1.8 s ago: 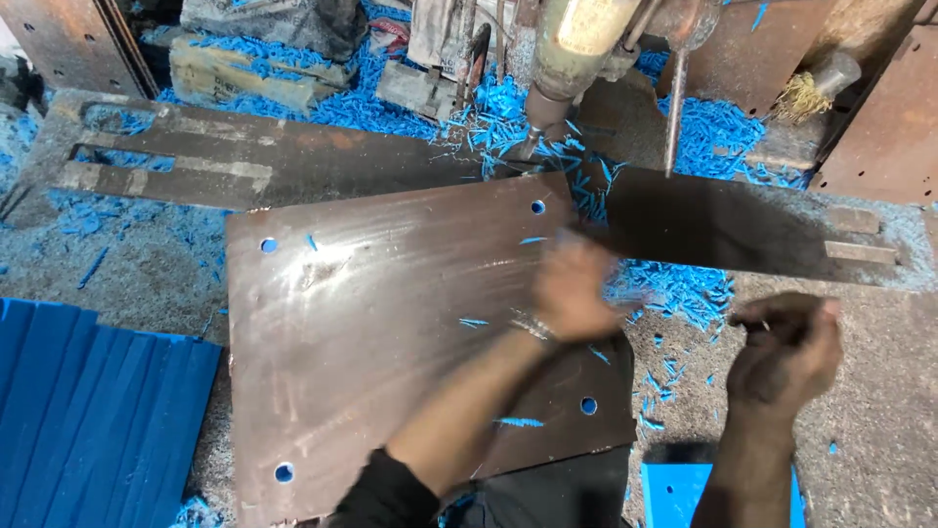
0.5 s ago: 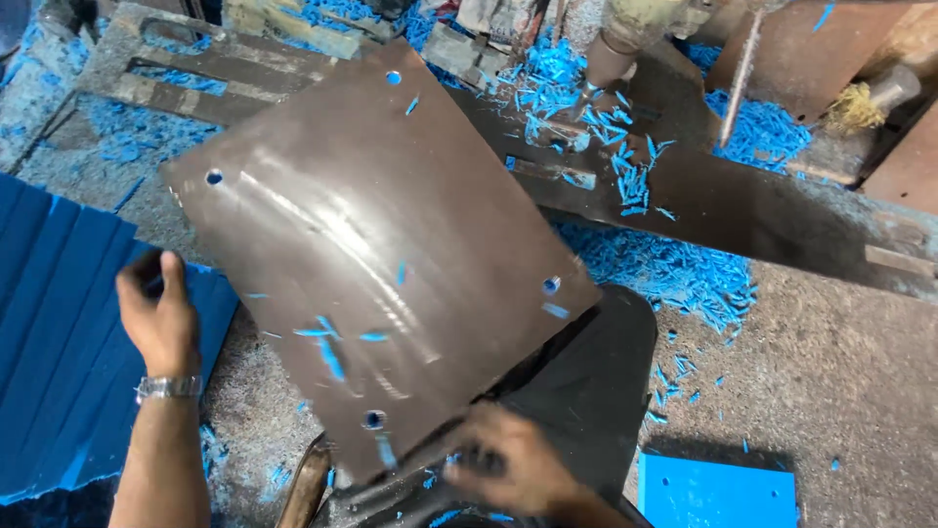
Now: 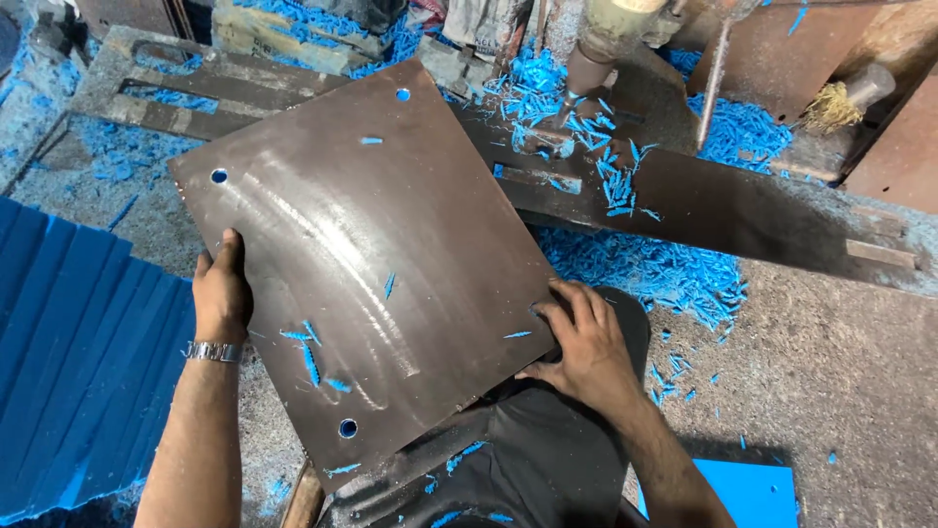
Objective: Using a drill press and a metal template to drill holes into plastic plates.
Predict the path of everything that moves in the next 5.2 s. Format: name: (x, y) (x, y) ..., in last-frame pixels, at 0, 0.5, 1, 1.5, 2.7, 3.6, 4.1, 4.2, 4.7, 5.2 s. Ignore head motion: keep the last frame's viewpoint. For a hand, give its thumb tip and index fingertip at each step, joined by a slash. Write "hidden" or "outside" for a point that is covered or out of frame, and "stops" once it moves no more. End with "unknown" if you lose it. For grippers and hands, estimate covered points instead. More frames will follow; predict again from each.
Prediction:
brown metal template with corner holes: (374, 271) (382, 275) (357, 264) (360, 272) (427, 332) (461, 319) (464, 313) (462, 309) stops
left hand: (233, 222)/(206, 251) (418, 228)/(398, 196) (650, 206)/(630, 191) (659, 246)/(648, 228) (287, 283)/(272, 292) (326, 274)/(321, 265) (335, 262)/(328, 261) (334, 261)/(327, 261) (327, 268)/(319, 265) (322, 269)/(319, 264)
right hand: (519, 376)/(535, 308) (509, 389)/(530, 323) (502, 385)/(523, 329) (501, 388)/(524, 335) (565, 454)/(562, 441) (588, 473)/(583, 440) (588, 469)/(588, 429) (590, 474)/(586, 429) (566, 470)/(582, 423) (581, 470)/(584, 429)

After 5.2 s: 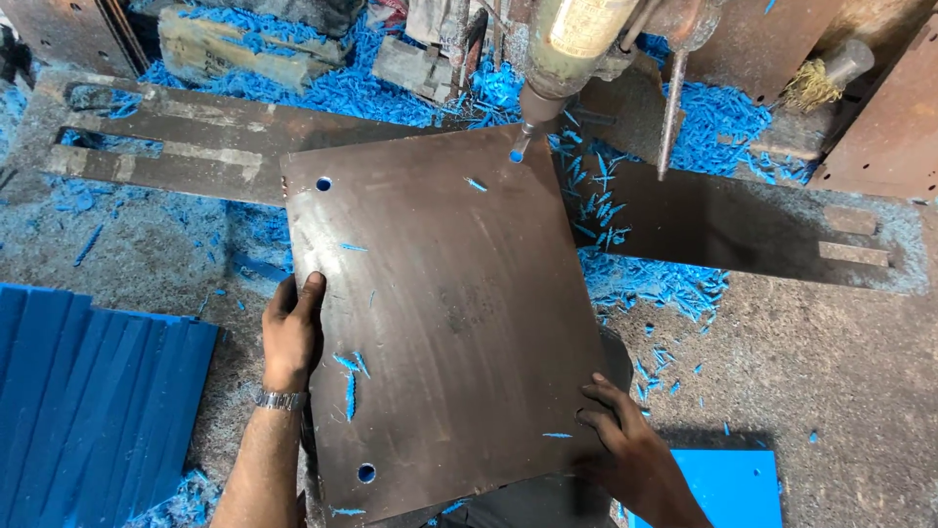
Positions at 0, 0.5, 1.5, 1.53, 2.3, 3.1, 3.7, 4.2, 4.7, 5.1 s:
drill press feed lever: (671, 116) (671, 116) (671, 116) (671, 116) (720, 153) (707, 152) (701, 150) (697, 147) (693, 149) (686, 154)
left hand: (314, 282)/(308, 277) (430, 219)/(409, 178) (489, 170)/(457, 141) stops
right hand: (580, 468)/(581, 427) (581, 470)/(583, 426) (882, 48)/(882, 32) (889, 36)/(882, 22) (715, 219)/(742, 204) (697, 229)/(724, 206) (694, 230)/(715, 208) (685, 230)/(705, 208) (675, 228)/(691, 212) (657, 229)/(674, 232)

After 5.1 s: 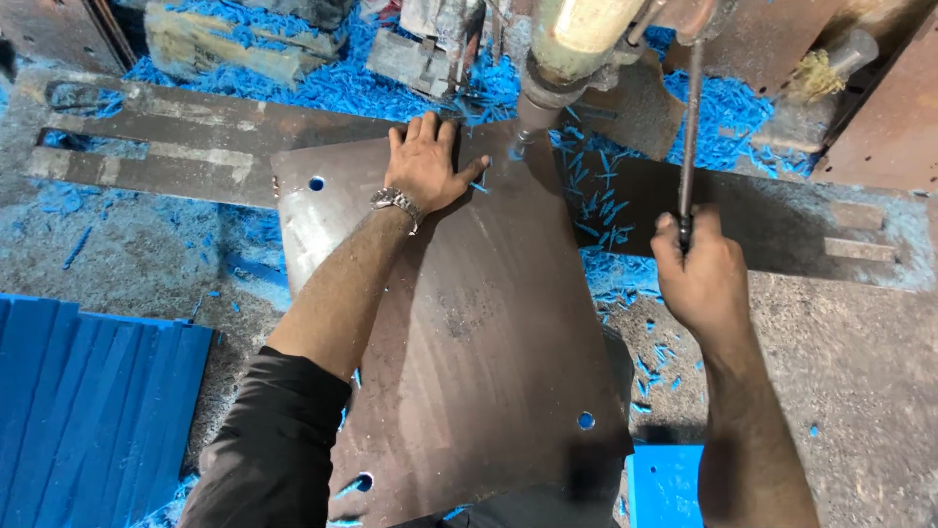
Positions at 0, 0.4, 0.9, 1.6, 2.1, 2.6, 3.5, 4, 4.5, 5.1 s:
drill press feed lever: (690, 139) (684, 136) (676, 137) (670, 134) (666, 127) (661, 123) (661, 112) (653, 105) (648, 99) (641, 94)
right hand: (660, 223)/(677, 226) (654, 222)/(675, 227) (640, 219)/(664, 226) (632, 207)/(651, 213) (626, 196)/(642, 202) (621, 186)/(635, 189) (612, 164)/(633, 168) (608, 148)/(638, 146) (605, 127)/(632, 127) (609, 107)/(646, 100)

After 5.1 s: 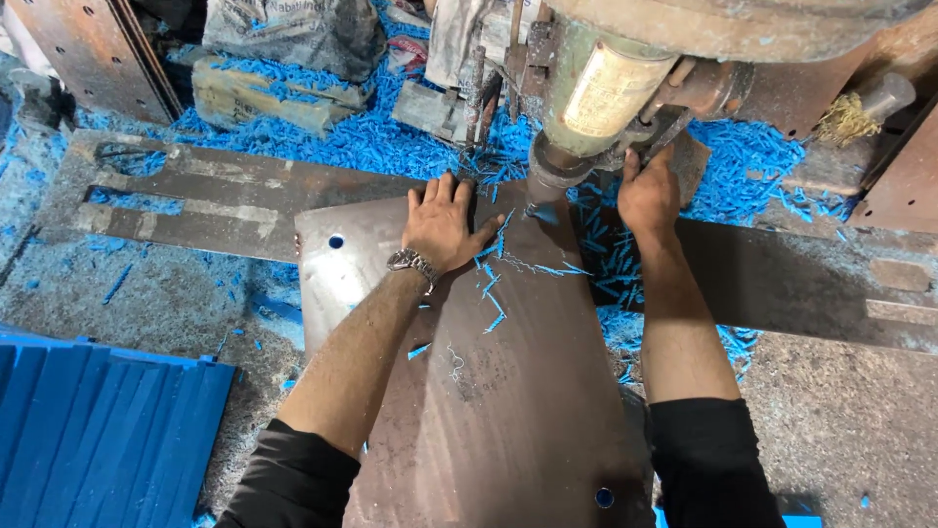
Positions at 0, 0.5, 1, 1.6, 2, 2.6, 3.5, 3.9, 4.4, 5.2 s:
brown metal template with corner holes: (463, 378) (465, 381) (465, 389) (460, 385) (463, 392) (469, 386) (467, 415) (472, 400) (486, 395) (504, 445)
drill press feed lever: (664, 139) (668, 130) hidden hidden hidden (708, 206) (705, 180) stops
left hand: (495, 222)/(467, 186) (501, 222)/(468, 188) (502, 229)/(469, 191) (501, 230)/(472, 194) (501, 237)/(474, 198) (502, 231)/(470, 195) (505, 256)/(465, 212) (720, 438)/(715, 415) (370, 253)/(349, 226) (309, 434)/(261, 443)
right hand: (630, 153)/(668, 147) (639, 149)/(682, 125) (634, 121)/(663, 105) (668, 104)/(662, 107) (630, 121)/(638, 135) (661, 278)/(675, 296) (752, 403)/(692, 401) (795, 457)/(747, 455) outside (708, 417)/(721, 412)

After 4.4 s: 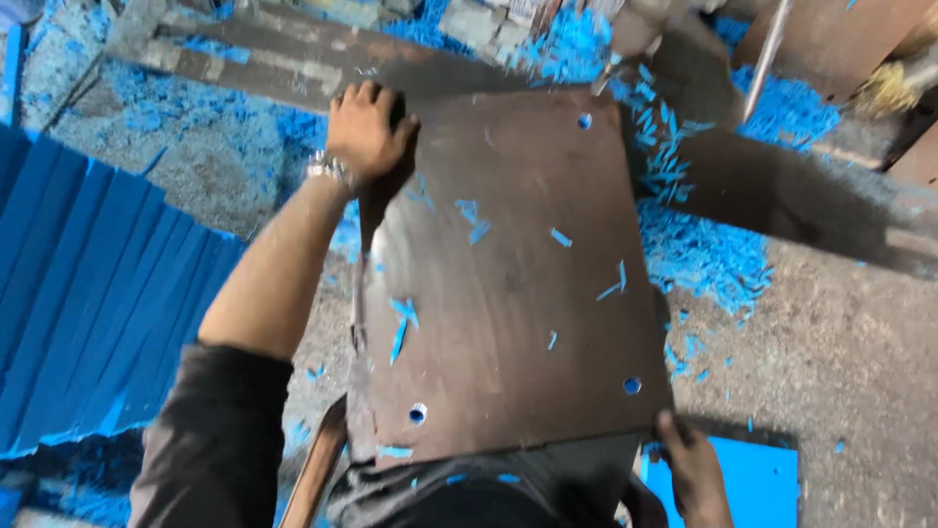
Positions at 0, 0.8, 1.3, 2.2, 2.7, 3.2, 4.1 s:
brown metal template with corner holes: (506, 271) (518, 310) (509, 334) (497, 336) (830, 366) (816, 325) (801, 281)
left hand: (414, 119)/(397, 90) (343, 277)/(301, 275) (318, 353)/(289, 374) (306, 282)/(305, 300) (607, 216)/(579, 213) (805, 323)/(787, 311) (331, 237)/(316, 234)
right hand: (664, 419)/(662, 433) (712, 316)/(724, 319) (685, 355)/(687, 366) (705, 368)/(697, 353) outside unknown

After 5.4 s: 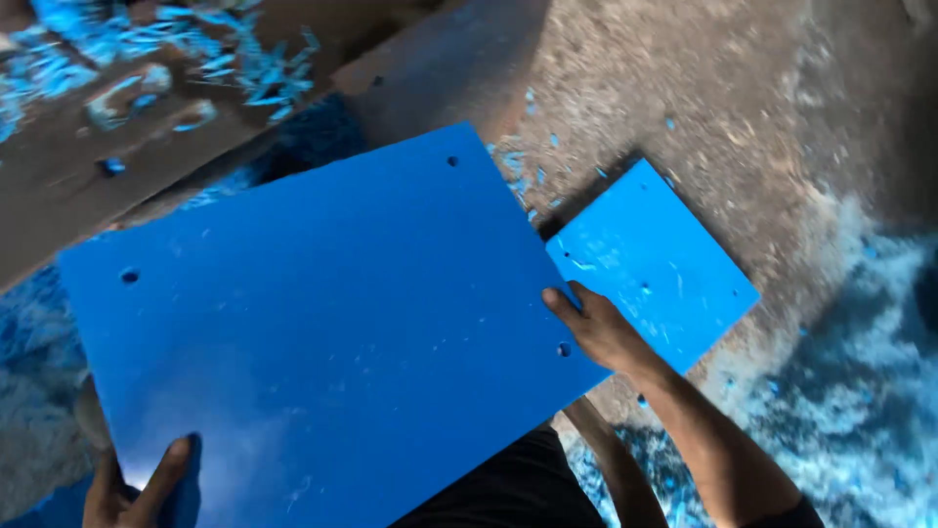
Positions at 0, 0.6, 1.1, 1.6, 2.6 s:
blue plastic plate: (330, 337) (612, 345) (624, 358) (629, 332) (659, 307)
left hand: (181, 453)/(140, 417) (486, 265)/(487, 261) (518, 286)/(504, 289) (532, 286)/(515, 271) (535, 286)/(525, 284)
right hand: (548, 299)/(555, 316) (714, 440)/(705, 459) (701, 455)/(693, 476) (681, 435)/(673, 460) (608, 348)/(591, 354)

